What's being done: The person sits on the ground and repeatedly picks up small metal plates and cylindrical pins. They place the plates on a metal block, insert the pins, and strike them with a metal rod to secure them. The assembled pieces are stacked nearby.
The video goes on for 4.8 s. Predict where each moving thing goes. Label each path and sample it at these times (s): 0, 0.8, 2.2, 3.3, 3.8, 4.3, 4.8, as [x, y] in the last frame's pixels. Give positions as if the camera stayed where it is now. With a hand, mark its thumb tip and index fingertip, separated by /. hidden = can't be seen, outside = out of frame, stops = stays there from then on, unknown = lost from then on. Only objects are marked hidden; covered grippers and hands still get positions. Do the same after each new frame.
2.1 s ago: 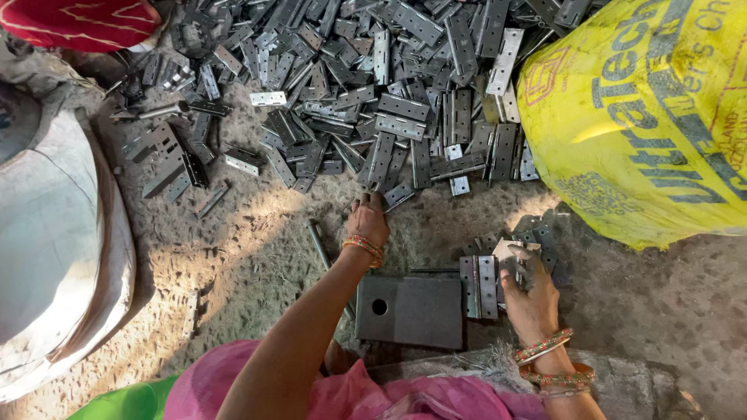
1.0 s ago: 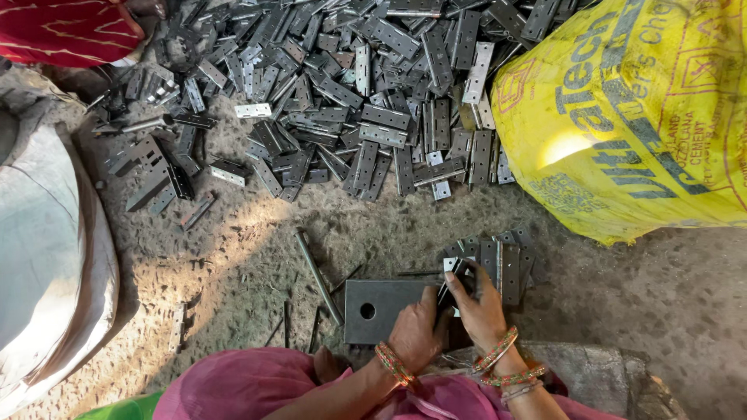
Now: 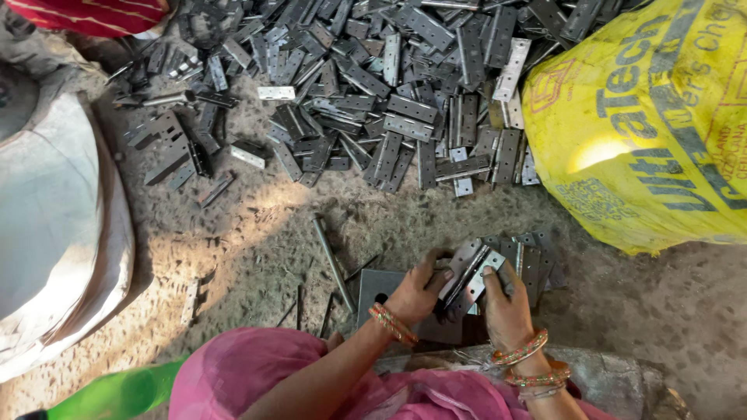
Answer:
metal striking rod: [334, 264] [309, 265] [310, 276] [332, 271] stops
steel hinge: [469, 275] [429, 300] [508, 278] [523, 278] hidden hidden hidden
steel hinge: [462, 168] [462, 168] [462, 168] [449, 189] [386, 237] [467, 285] [472, 272]
left hand: [448, 276]/[447, 254] [343, 266]/[331, 258] [333, 282]/[332, 278] [435, 208]/[432, 190] [395, 255]/[381, 233] [461, 307]/[454, 285] [451, 282]/[454, 265]
right hand: [487, 271]/[481, 262] [434, 293]/[433, 275] [517, 262]/[528, 250] [648, 258]/[659, 239] [506, 262]/[501, 247] [470, 272]/[481, 261] [480, 272]/[487, 250]

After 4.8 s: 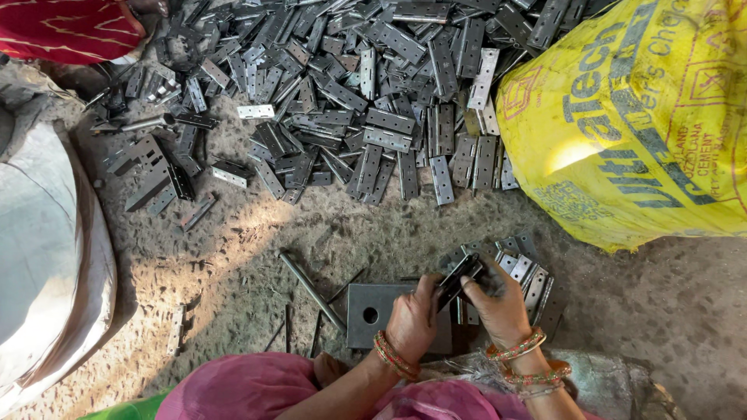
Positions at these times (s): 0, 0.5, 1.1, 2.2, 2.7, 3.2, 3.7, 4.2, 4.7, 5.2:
metal striking rod: [312, 292] [312, 292] [312, 292] [312, 292] [312, 292] [312, 292] [312, 292] [312, 292] [312, 292] [287, 288]
steel hinge: [458, 280] [453, 284] [428, 292] [501, 300] [501, 300] [501, 300] hidden hidden hidden hidden
steel hinge: [441, 180] [441, 180] [441, 180] [438, 167] [386, 223] [405, 280] [462, 274] [466, 278] [458, 273] [408, 263]
left hand: [436, 292]/[438, 275] [424, 277]/[436, 272] [404, 296]/[422, 272] [442, 196]/[422, 176] [376, 244]/[377, 229] [403, 302]/[391, 286] [444, 296]/[446, 283] [441, 292]/[450, 281] [435, 293]/[433, 280] [325, 302]/[310, 298]
right hand: [465, 280]/[471, 257] [468, 284]/[472, 257] [535, 250]/[531, 244] [585, 246]/[573, 239] [532, 250]/[525, 244] [513, 254]/[506, 245] [458, 282]/[463, 260] [458, 285]/[465, 262] [451, 282]/[460, 259] [411, 277]/[403, 246]

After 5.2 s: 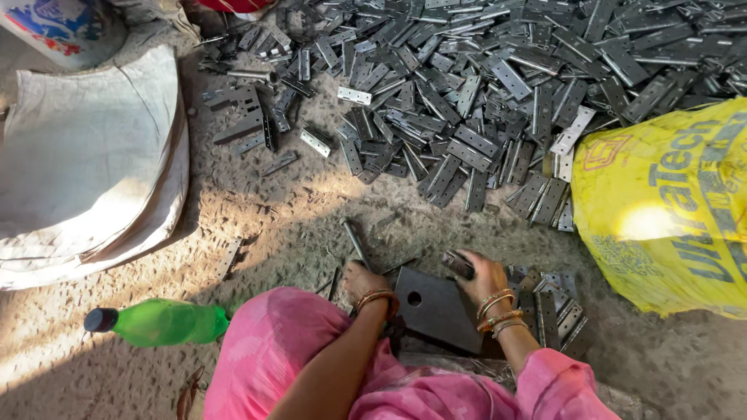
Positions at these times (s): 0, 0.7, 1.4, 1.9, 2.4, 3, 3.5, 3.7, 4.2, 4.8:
metal striking rod: [358, 249] [391, 232] [432, 220] [420, 258] [415, 263] [445, 282] [452, 279] [443, 301] [446, 254] [468, 306]
steel hinge: [458, 265] [446, 273] [447, 276] [442, 284] [441, 284] [462, 301] [465, 308] [460, 305] [466, 316] [472, 320]
left hand: [372, 276]/[359, 268] [396, 238]/[394, 241] [425, 254]/[420, 234] [413, 280]/[410, 272] [415, 278]/[413, 268] [436, 302]/[423, 297] [441, 309]/[430, 294] [436, 319]/[424, 316] [427, 287]/[418, 279] [428, 328]/[419, 321]
right hand: [457, 278]/[459, 249] [447, 278]/[447, 259] [446, 277]/[448, 266] [448, 284]/[451, 272] [443, 295]/[450, 272] [462, 316]/[472, 310] [465, 321]/[468, 310] [462, 320]/[469, 313] [461, 330]/[489, 321] [471, 331]/[497, 331]

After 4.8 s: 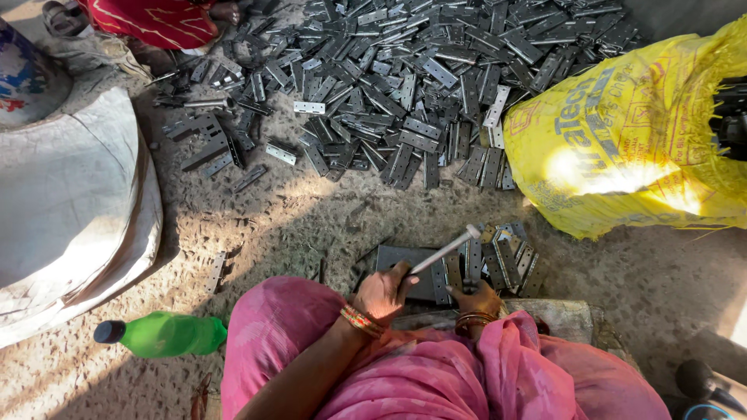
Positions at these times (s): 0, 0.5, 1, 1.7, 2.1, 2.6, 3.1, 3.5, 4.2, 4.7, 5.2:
metal striking rod: [438, 254] [422, 281] [409, 272] [448, 251] [437, 234] [372, 232] [353, 226] [387, 202] stops
steel hinge: [447, 278] [450, 278] [450, 280] [449, 270] [447, 265] [493, 256] [496, 254] [496, 254] hidden hidden hidden
steel hinge: [399, 162] [399, 162] [399, 162] [399, 162] [399, 162] [399, 162] [399, 162] [399, 162] [395, 192] [474, 241] [482, 262]
left hand: [410, 284]/[401, 281] [403, 295]/[401, 289] [403, 281]/[396, 280] [415, 280]/[412, 267] [410, 270]/[406, 258] [370, 246]/[367, 248] [354, 251]/[345, 251] [393, 202]/[388, 193] [386, 193]/[380, 195] [462, 245]/[452, 238] [410, 188]/[404, 178]
right hand: [448, 286]/[469, 282] [452, 287]/[471, 284] [448, 288]/[467, 282] [443, 273]/[451, 269] [443, 271]/[452, 264] [489, 256]/[500, 252] [570, 263]/[575, 256] [510, 252]/[513, 249] [481, 254]/[483, 245] [497, 248]/[506, 243] [501, 253]/[510, 245]

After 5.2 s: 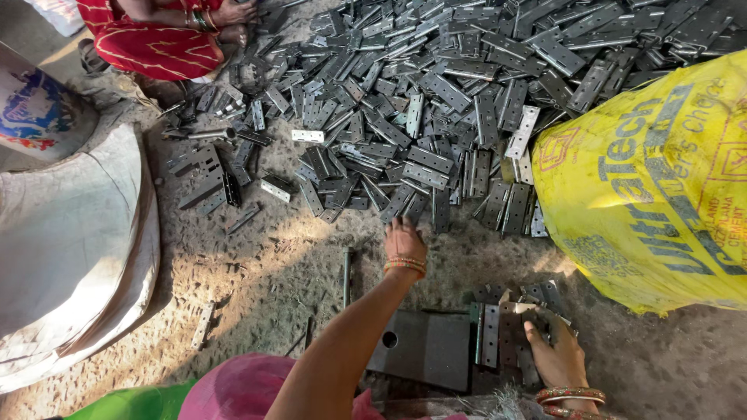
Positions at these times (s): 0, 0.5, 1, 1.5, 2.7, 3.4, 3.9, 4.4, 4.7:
steel hinge: [413, 210] [416, 221] [414, 239] [479, 301] hidden hidden hidden hidden hidden
steel hinge: [397, 202] [397, 202] [397, 202] [397, 202] [411, 258] [517, 314] [516, 326] [506, 331] [506, 331]
left hand: [416, 231]/[408, 219] [409, 234]/[400, 228] [408, 245]/[410, 243] [481, 287]/[480, 277] [407, 277]/[404, 266] [511, 343]/[504, 322] [502, 332]/[496, 318] [443, 220]/[430, 206] [436, 220]/[421, 212]
right hand: [526, 322]/[540, 310] [521, 317]/[533, 303] [543, 311]/[560, 297] [557, 305]/[562, 313] [565, 299]/[569, 304] [513, 318]/[521, 307] [545, 325]/[560, 310] [535, 323]/[566, 296] [538, 318]/[560, 295]

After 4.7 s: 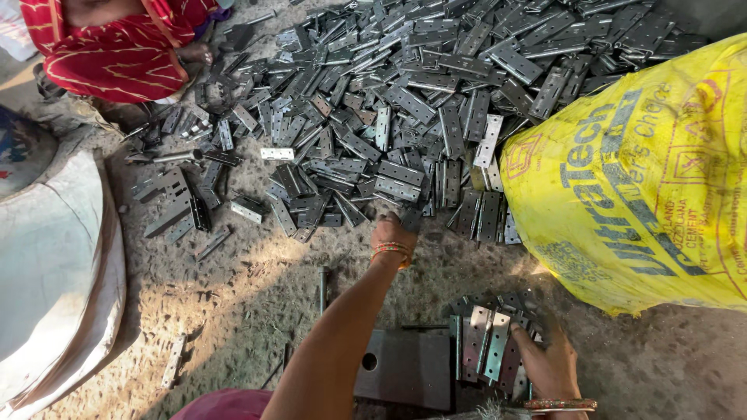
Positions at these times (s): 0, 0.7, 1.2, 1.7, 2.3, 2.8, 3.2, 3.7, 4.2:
steel hinge: [410, 220] [380, 306] [471, 331] [490, 349] [488, 337] [488, 337] [488, 337] [488, 337] hidden
steel hinge: [397, 189] [397, 189] [397, 189] [397, 189] [396, 187] [399, 235] [376, 282] [420, 321] [483, 330]
left hand: [411, 233]/[396, 225] [380, 322]/[380, 315] [461, 356]/[454, 354] [473, 367]/[486, 368] [399, 211]/[391, 174] [394, 247]/[386, 238] [371, 291]/[375, 290] [416, 344]/[407, 327] [472, 345]/[464, 333]
right hand: [516, 327]/[537, 302] [511, 317]/[526, 297] [481, 333]/[495, 314] [500, 351]/[494, 330] [513, 332]/[534, 304] [509, 325]/[521, 304] [503, 324]/[510, 307] [497, 321]/[504, 308] [479, 338]/[481, 317]

